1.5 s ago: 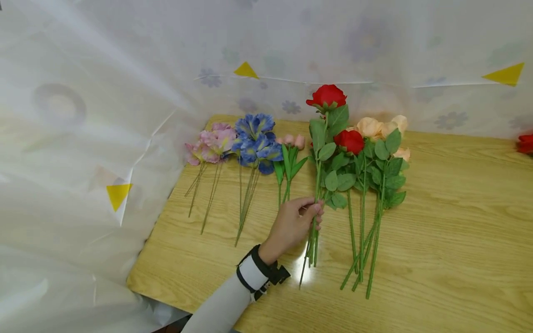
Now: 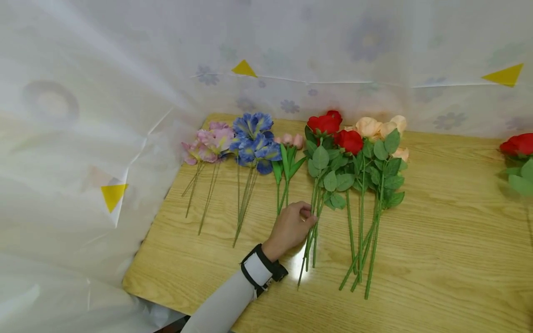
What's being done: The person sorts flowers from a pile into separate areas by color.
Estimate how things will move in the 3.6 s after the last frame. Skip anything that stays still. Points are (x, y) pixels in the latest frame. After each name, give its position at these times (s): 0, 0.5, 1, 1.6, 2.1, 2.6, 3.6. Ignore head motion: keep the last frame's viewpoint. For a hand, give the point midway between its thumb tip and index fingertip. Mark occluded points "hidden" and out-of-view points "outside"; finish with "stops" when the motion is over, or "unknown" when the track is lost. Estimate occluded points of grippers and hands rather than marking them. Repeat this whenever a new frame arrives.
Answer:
red rose with leafy stem: hidden hidden hidden (489, 78) (398, 77) (345, 85) (341, 96)
left hand: (318, 213) (315, 209) (321, 204) (339, 205) (351, 206) (374, 214) (345, 201)

